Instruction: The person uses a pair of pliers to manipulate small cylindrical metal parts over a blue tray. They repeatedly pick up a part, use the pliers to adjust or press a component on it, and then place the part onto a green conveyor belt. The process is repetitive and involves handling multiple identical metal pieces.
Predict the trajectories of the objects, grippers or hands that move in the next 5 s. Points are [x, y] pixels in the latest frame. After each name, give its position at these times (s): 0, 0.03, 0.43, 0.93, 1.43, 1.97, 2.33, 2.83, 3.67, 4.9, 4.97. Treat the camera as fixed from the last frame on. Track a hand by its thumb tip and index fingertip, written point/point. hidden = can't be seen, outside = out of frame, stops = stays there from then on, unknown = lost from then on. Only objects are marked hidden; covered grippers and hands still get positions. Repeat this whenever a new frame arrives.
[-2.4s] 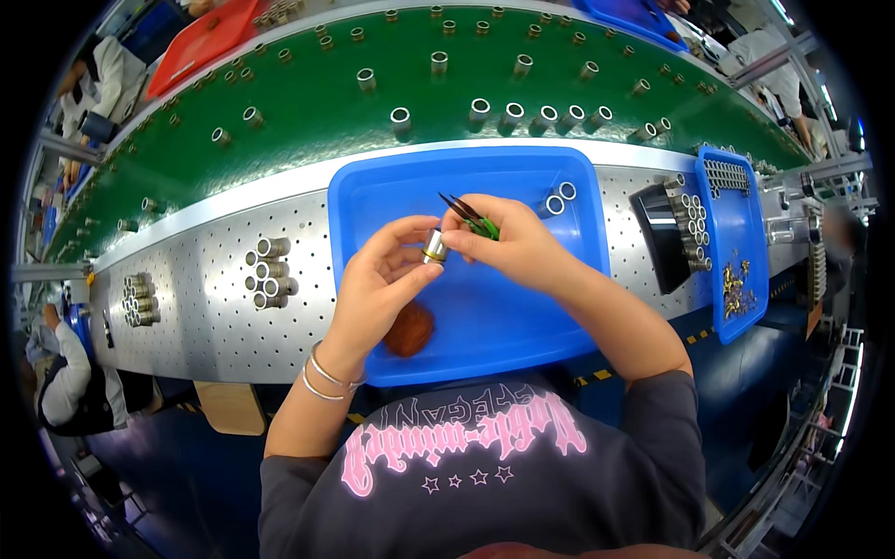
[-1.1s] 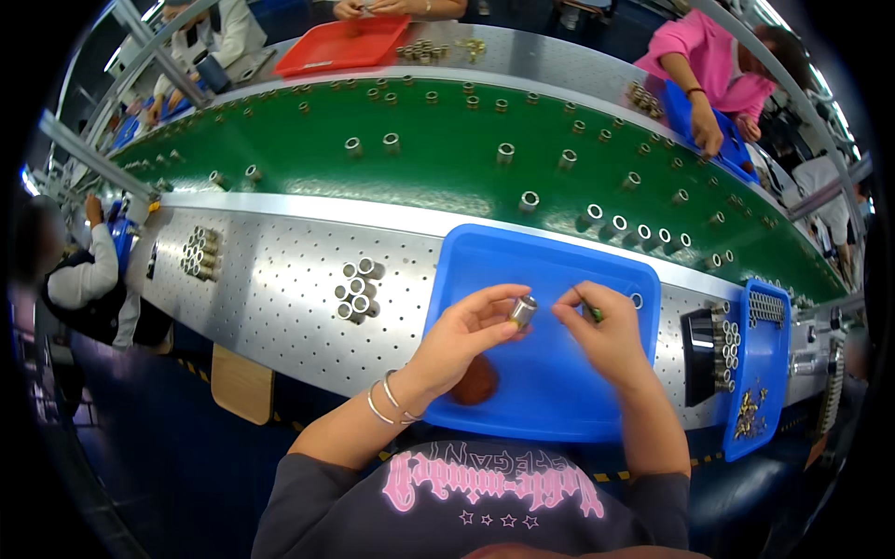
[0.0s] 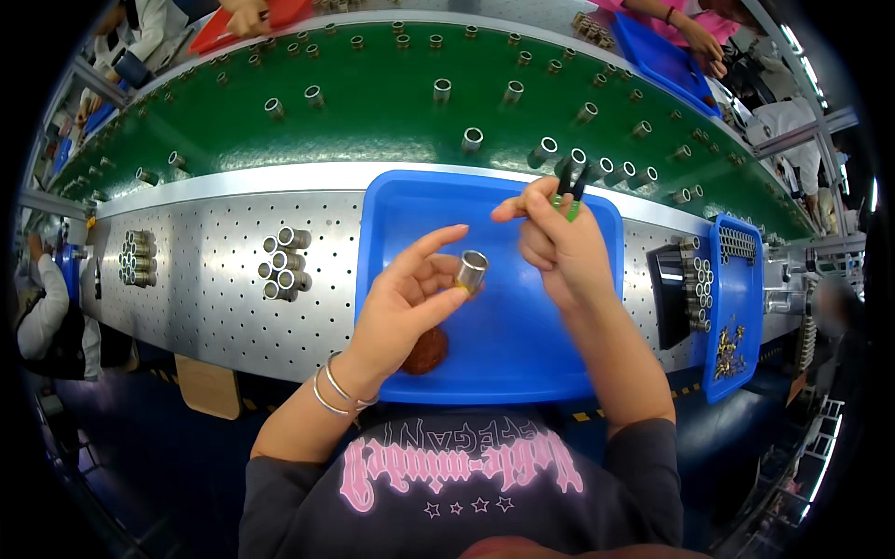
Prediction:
green-handled snips: [569, 193] [575, 197] [597, 242] [606, 219] [483, 234] [478, 266] [474, 266] [478, 265] [499, 260] [515, 286] [513, 284]
metal cylinder with yellow band: [471, 271] [465, 266] [453, 259] [457, 270] [434, 242] [435, 249] [436, 252] [439, 252] [449, 252] [451, 266] [449, 265]
left hand: [465, 294]/[464, 234] [461, 290]/[460, 232] [451, 280]/[451, 235] [454, 289]/[460, 248] [430, 258]/[432, 221] [432, 266]/[428, 226] [434, 270]/[428, 228] [436, 270]/[429, 228] [443, 266]/[443, 227] [451, 280]/[454, 235] [452, 282]/[455, 237]
right hand: [526, 194]/[524, 201] [535, 195]/[532, 203] [554, 248]/[545, 253] [551, 222]/[543, 226] [492, 243]/[481, 219] [471, 272]/[475, 258] [471, 271]/[474, 263] [473, 270]/[477, 260] [478, 268]/[482, 251] [490, 280]/[490, 261] [491, 279]/[492, 264]

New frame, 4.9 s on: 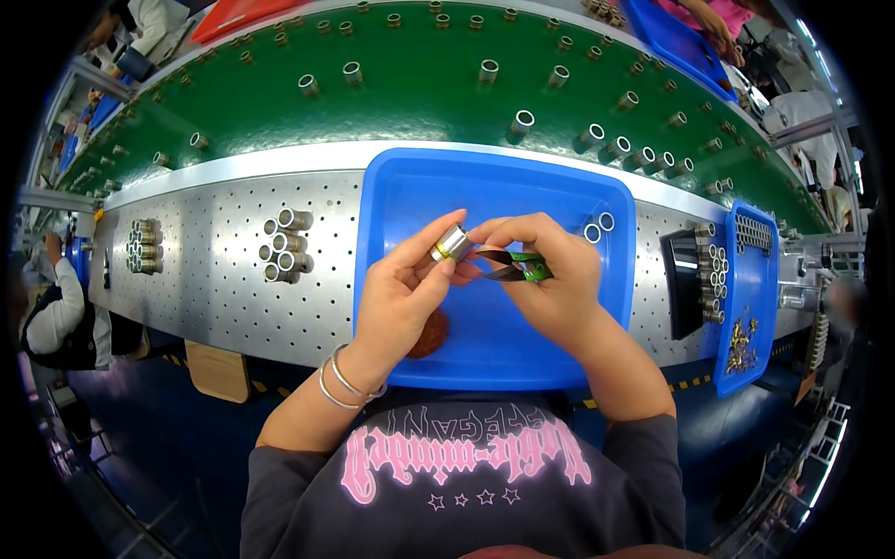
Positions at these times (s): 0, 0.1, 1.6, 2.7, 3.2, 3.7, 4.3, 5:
green-handled snips: [517, 266] [516, 264] [481, 254] [514, 264] [678, 161] [674, 133] [669, 110] [439, 63]
metal cylinder with yellow band: [450, 245] [448, 244] [433, 236] [435, 239] [462, 114] [485, 120] stops
bunch of metal cylinders: hidden hidden hidden hidden hidden hidden [658, 111] [416, 77]
left hand: [451, 259]/[455, 212] [452, 261]/[457, 214] [448, 269]/[426, 209] [455, 258]/[445, 228] [459, 121]/[458, 114] [480, 175]/[488, 155] [504, 193]/[516, 170] [366, 89]/[365, 56]
right hand: [491, 260]/[491, 239] [493, 259]/[492, 242] [471, 263]/[473, 247] [496, 276]/[495, 246] [666, 157]/[658, 157] [722, 160]/[732, 148] [653, 127]/[649, 98] [430, 94]/[416, 63]

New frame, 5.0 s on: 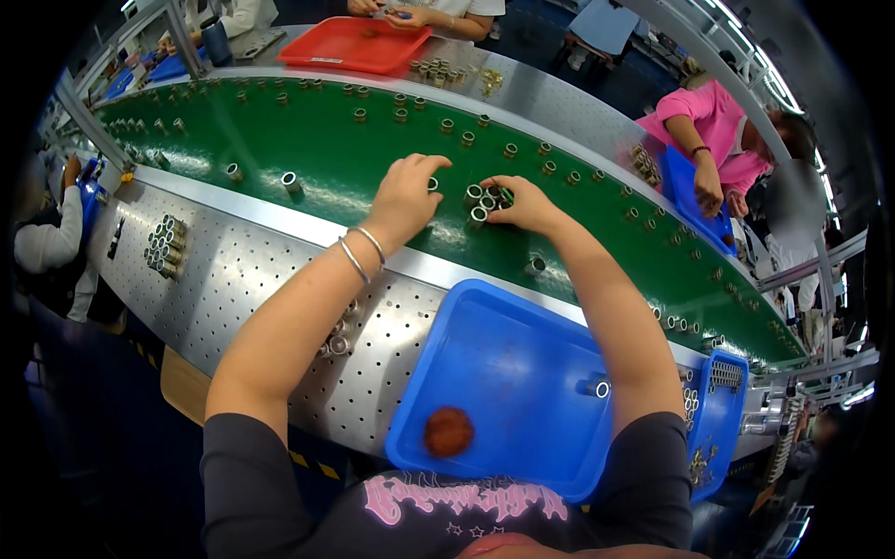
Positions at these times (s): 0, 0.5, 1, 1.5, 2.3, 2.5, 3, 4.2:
green-handled snips: [505, 194] [478, 198] [451, 200] [358, 259] [460, 276] [505, 323] [543, 369] [553, 352]
bunch of metal cylinders: [482, 201] [457, 201] [429, 208] [325, 276] [311, 276] stops
metal cylinder with yellow band: hidden hidden hidden hidden [420, 290] [461, 336] [498, 360] [485, 334]
left hand: [443, 203]/[453, 171] [450, 228]/[452, 179] [416, 232]/[417, 179] [318, 309]/[315, 256] [361, 340]/[372, 316] [432, 356]/[444, 319] [498, 380]/[502, 338] [482, 351]/[482, 307]
right hand: [489, 221]/[484, 186] [464, 226]/[461, 183] [423, 235]/[428, 190] [344, 294]/[333, 244] [431, 290]/[429, 288] [475, 333]/[469, 333] [511, 373]/[513, 364] [519, 362]/[518, 344]

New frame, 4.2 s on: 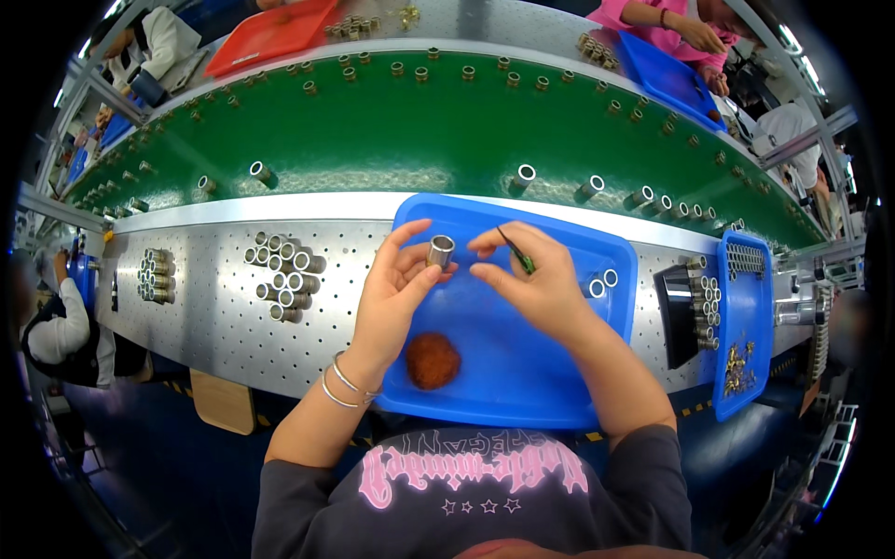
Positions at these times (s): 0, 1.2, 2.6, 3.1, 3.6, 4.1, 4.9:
green-handled snips: [519, 254] [541, 249] [612, 253] [517, 252] [479, 278] [476, 279] [483, 280]
metal cylinder with yellow band: [441, 253] [446, 271] [452, 277] [439, 265] [437, 267] stops
left hand: [440, 271]/[431, 225] [442, 286]/[443, 249] [452, 297]/[450, 253] [438, 281]/[435, 244] stops
right hand: [482, 274]/[477, 254] [496, 264]/[500, 263] [582, 260]/[575, 263] [510, 264]/[504, 244] [472, 286]/[474, 270] [470, 285]/[471, 274] [465, 292]/[468, 273]

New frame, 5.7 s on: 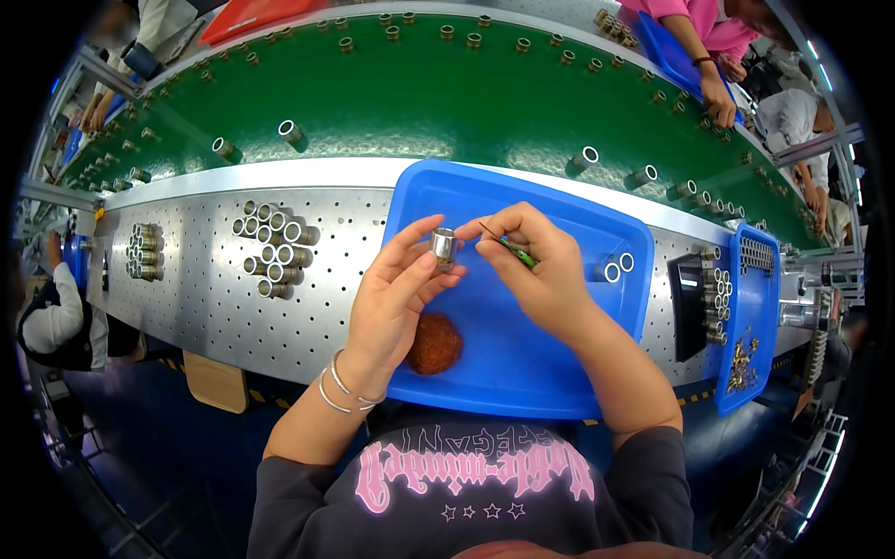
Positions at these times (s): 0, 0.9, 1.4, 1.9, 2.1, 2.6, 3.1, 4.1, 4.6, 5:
green-handled snips: [513, 249] [522, 258] [482, 265] [483, 257] [491, 257] [515, 236] [545, 142] [503, 257] [506, 272] [521, 256]
metal cylinder with yellow band: [443, 247] [449, 259] [427, 241] [437, 243] [434, 244] [451, 263] [505, 143] [535, 141] stops
metal cylinder with yellow band: [296, 232] [296, 232] [296, 232] [296, 232] [296, 232] [296, 232] [296, 232] [359, 242] [462, 304] [467, 269]
left hand: [432, 257]/[438, 220] [451, 272]/[456, 229] [437, 259]/[426, 217] [447, 270]/[432, 220] [445, 270]/[430, 221] [461, 297]/[451, 231] [446, 316]/[451, 286] [354, 245]/[360, 232] [451, 283]/[447, 237] [441, 273]/[465, 246]
right hand: [480, 249]/[483, 235] [498, 258]/[493, 240] [469, 277]/[468, 248] [472, 262]/[473, 249] [475, 260]/[476, 246] [485, 251]/[482, 249] [525, 144]/[527, 137] [477, 259]/[461, 236] [480, 288]/[479, 279] [491, 264]/[490, 259]

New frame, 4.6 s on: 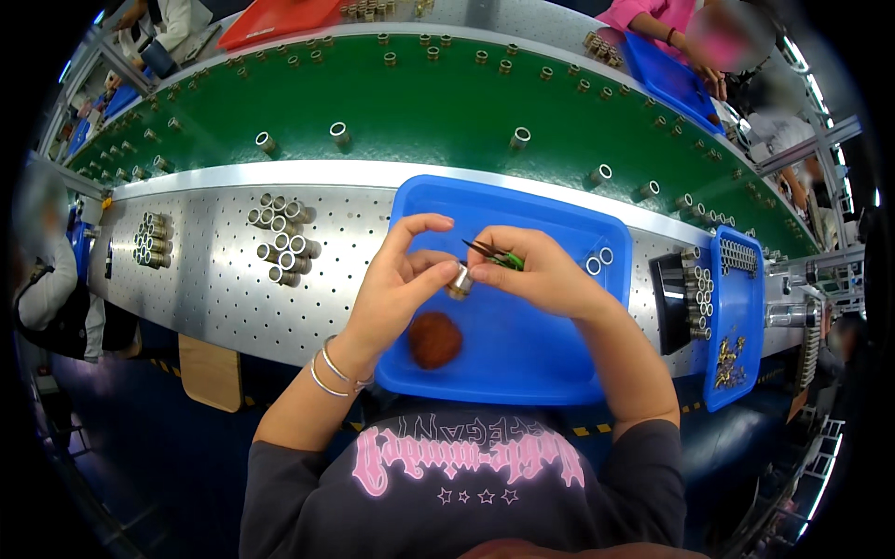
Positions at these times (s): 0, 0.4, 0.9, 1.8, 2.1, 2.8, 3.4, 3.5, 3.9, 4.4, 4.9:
green-handled snips: [498, 256] [511, 242] [510, 258] [516, 242] [507, 257] [517, 246] [518, 238] [521, 240] [546, 218] [535, 195] [526, 186]
metal cylinder with yellow band: [460, 281] [465, 252] [460, 246] [438, 236] [438, 240] [445, 254] [465, 262] [466, 265] [452, 250] [462, 257] [460, 257]
left hand: [451, 263]/[447, 224] [441, 257]/[462, 236] [461, 272]/[460, 220] [429, 247]/[436, 213] [434, 256]/[431, 211] [436, 266]/[441, 230] [451, 280]/[454, 233] [451, 277]/[455, 233] [440, 263]/[449, 225] [456, 275]/[460, 230] [456, 278]/[460, 232]
right hand: [476, 268]/[475, 263] [485, 248]/[484, 245] [479, 260]/[473, 237] [478, 250]/[479, 251] [476, 264]/[474, 256] [484, 255]/[487, 245] [490, 246]/[498, 241] [492, 245]/[499, 239] [509, 225]/[506, 227] [510, 201]/[501, 220] [498, 186]/[489, 201]

